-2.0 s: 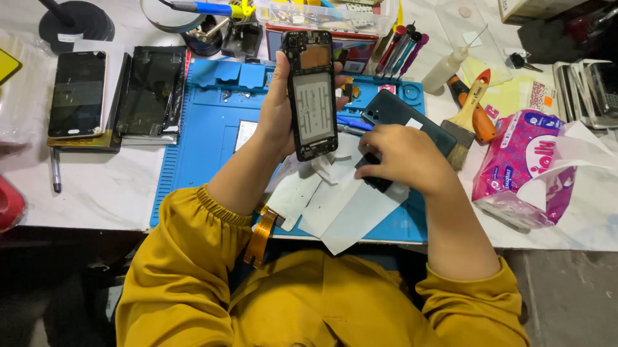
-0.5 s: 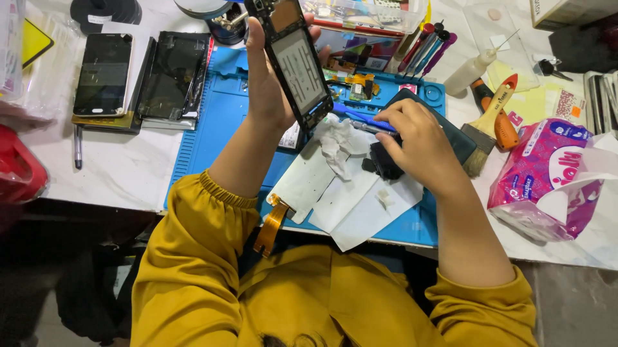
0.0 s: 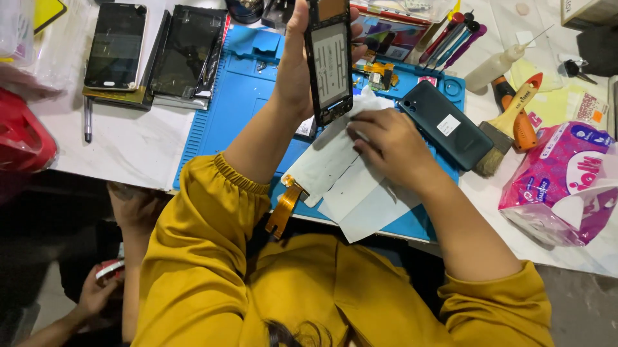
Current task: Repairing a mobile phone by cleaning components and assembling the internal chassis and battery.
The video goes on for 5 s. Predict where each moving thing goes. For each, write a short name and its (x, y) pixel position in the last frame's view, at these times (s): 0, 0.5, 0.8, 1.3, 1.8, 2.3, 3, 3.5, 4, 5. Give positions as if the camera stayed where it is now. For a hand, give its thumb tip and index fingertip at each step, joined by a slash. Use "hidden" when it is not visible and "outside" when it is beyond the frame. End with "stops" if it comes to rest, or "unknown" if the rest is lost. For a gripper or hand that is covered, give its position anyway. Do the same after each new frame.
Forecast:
black phone chassis frame: (330, 56) (306, 98) (289, 102) (273, 89) (284, 99) stops
phone display panel with orange flex cable: (325, 162) (325, 162) (325, 162) (325, 162) (325, 162) (310, 176) (370, 124) (397, 86) (416, 99) (420, 140)
crumpled white tissue: (367, 104) (362, 103) (361, 97) (371, 84) (362, 91) (359, 91) (419, 119) (474, 64) (404, 105) (493, 87)
left hand: (298, 11)/(355, 15) (334, 53)/(336, 46) (308, 65)/(307, 61) (336, 117)/(333, 96) (352, 164)/(362, 105) (359, 149)/(371, 95) (398, 77)/(397, 73) (380, 58)/(410, 66) (394, 88)/(414, 98) (412, 103)/(435, 113)
right hand: (356, 142)/(350, 124) (370, 126)/(360, 110) (368, 129)/(360, 113) (381, 113)/(381, 96) (379, 117)/(379, 101) (386, 112)/(382, 91) (431, 96)/(429, 103) (482, 81)/(482, 71) (408, 110)/(405, 106) (481, 91)/(480, 87)

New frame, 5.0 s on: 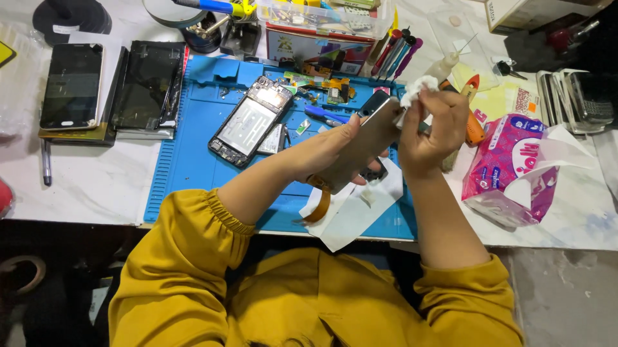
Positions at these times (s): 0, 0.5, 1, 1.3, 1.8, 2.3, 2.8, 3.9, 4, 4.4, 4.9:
phone display panel with orange flex cable: (359, 147) (345, 106) (321, 93) (336, 100) (347, 120) (320, 93) (285, 66) (287, 74) (286, 75) (295, 77) (287, 76)
crumpled white tissue: (417, 94) (333, 135) (365, 108) (326, 138) (431, 80) (334, 124) (343, 143) (382, 126) (379, 122) (335, 145) (340, 145)
left hand: (359, 114)/(385, 120) (334, 87)/(355, 104) (297, 58)/(350, 80) (319, 73)/(366, 106) (341, 78)/(374, 112) (294, 64)/(347, 84) (246, 44)/(302, 33) (256, 61)/(299, 46) (256, 61)/(297, 47) (272, 64)/(280, 45) (264, 62)/(269, 37)
right hand: (417, 97)/(417, 94) (335, 141)/(329, 143) (371, 111)/(363, 118) (332, 147)/(323, 142) (434, 84)/(431, 81) (345, 135)/(336, 127) (358, 147)/(350, 145) (391, 120)/(397, 102) (386, 120)/(398, 100) (347, 151)/(339, 146) (354, 149)/(344, 153)

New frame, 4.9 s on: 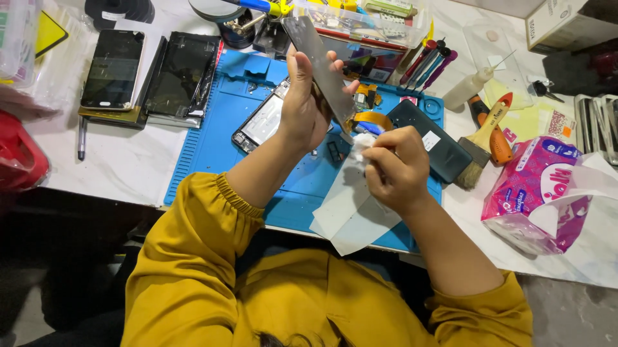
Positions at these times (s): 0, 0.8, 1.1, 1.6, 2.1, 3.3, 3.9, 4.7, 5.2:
phone display panel with orange flex cable: (321, 73) (346, 85) (325, 76) (307, 79) (363, 106) (318, 77) (361, 116) (414, 95) (405, 96)
crumpled white tissue: (362, 147) (356, 131) (336, 164) (318, 172) (367, 137) (311, 149) stops
left hand: (298, 59)/(304, 35) (331, 77)/(341, 56) (297, 59)/(347, 59) (269, 64)/(318, 50) (367, 98)/(375, 74) (318, 57)/(337, 41) (367, 96)/(367, 88) (327, 119)/(316, 86) (298, 94)/(289, 66)
right hand: (376, 153)/(366, 156) (368, 147)/(358, 133) (340, 170)/(334, 173) (340, 173)/(327, 170) (386, 129)/(359, 126) (362, 162)/(355, 166) (384, 148)/(332, 147) (451, 121)/(377, 109) (447, 120)/(372, 112)

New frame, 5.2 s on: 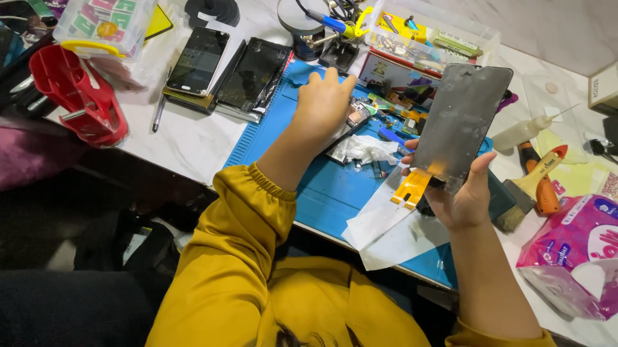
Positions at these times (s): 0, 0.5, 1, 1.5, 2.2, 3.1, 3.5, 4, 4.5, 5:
black phone chassis frame: (348, 120) (342, 123) (359, 115) (405, 122) (401, 95) (376, 74) (372, 70) (383, 71) (407, 95) (405, 99)
phone display panel with orange flex cable: (461, 127) (459, 127) (469, 125) (535, 131) (542, 134) (530, 131) (527, 129) (519, 129) (477, 114) (469, 118)
left hand: (349, 110)/(347, 83) (348, 138)/(345, 87) (382, 105)/(384, 73) (404, 99)/(430, 103) (380, 91)/(414, 63) (357, 73)/(368, 35) (357, 67)/(360, 31) (375, 84)/(367, 31) (415, 112)/(390, 53) (414, 112)/(387, 54)
right hand: (500, 156)/(423, 137) (496, 156)/(422, 135) (506, 156)/(430, 133) (537, 161)/(489, 124) (513, 167)/(524, 127) (496, 164)/(518, 128) (490, 162)/(518, 129) (473, 169)/(510, 130) (454, 153)/(470, 120) (456, 147)/(466, 117)

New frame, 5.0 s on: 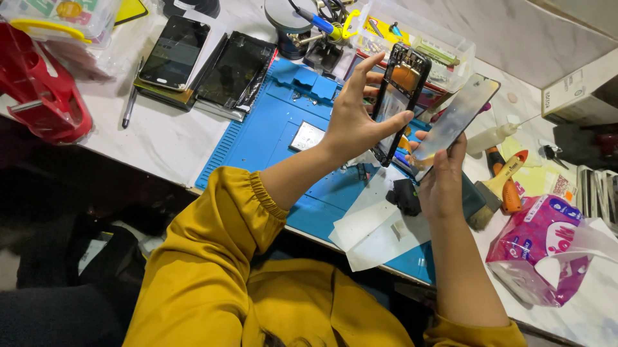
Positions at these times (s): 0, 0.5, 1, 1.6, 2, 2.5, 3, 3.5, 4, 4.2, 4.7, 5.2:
black phone chassis frame: (399, 103) (398, 103) (396, 104) (388, 92) (397, 99) (398, 98) (396, 95) (390, 91) (416, 120) (418, 123) stops
phone display panel with orange flex cable: (454, 123) (456, 123) (461, 124) (454, 125) (490, 132) (473, 126) (466, 130) (446, 128) (442, 125) (438, 128) (440, 126) (426, 126)
left hand: (408, 116)/(383, 58) (406, 112)/(382, 57) (401, 104)/(385, 59) (379, 100)/(377, 47) (388, 113)/(388, 53) (396, 125)/(388, 55) (392, 119)/(382, 51) (383, 115)/(377, 48) (412, 142)/(412, 73) (415, 146)/(414, 77) (415, 141)/(411, 79) (418, 148)/(412, 82)
right hand: (443, 150)/(449, 121) (446, 147)/(450, 122) (458, 153)/(446, 120) (444, 166)/(446, 129) (462, 170)/(483, 129) (457, 168)/(466, 131) (456, 173)/(455, 133) (440, 172)/(449, 130) (427, 172)/(448, 130) (425, 169)/(447, 130) (428, 166)/(445, 128) (409, 168)/(426, 128)

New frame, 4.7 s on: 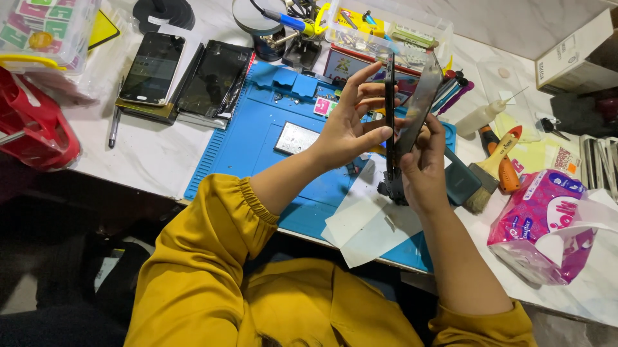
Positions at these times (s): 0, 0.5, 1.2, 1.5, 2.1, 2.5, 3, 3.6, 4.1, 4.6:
black phone chassis frame: (390, 114) (393, 114) (387, 114) (372, 110) (372, 108) (372, 106) (380, 106) (380, 112) (381, 110) (392, 110)
phone display panel with orange flex cable: (417, 112) (404, 114) (392, 112) (374, 108) (373, 106) (374, 106) (381, 106) (383, 112) (384, 110) (392, 114)
left hand: (389, 131)/(378, 68) (395, 137)/(382, 70) (386, 137)/(381, 69) (359, 108)/(368, 66) (355, 104)/(364, 60) (365, 109)/(357, 59) (380, 117)/(377, 69) (379, 127)/(379, 73) (382, 131)/(379, 72) (382, 111)/(375, 69)
right hand: (409, 154)/(424, 113) (391, 159)/(405, 115) (378, 168)/(399, 119) (380, 180)/(394, 126) (381, 174)/(413, 128) (388, 170)/(408, 126) (387, 157)/(391, 125) (373, 168)/(387, 127) (380, 161)/(392, 128) (401, 147)/(401, 130)

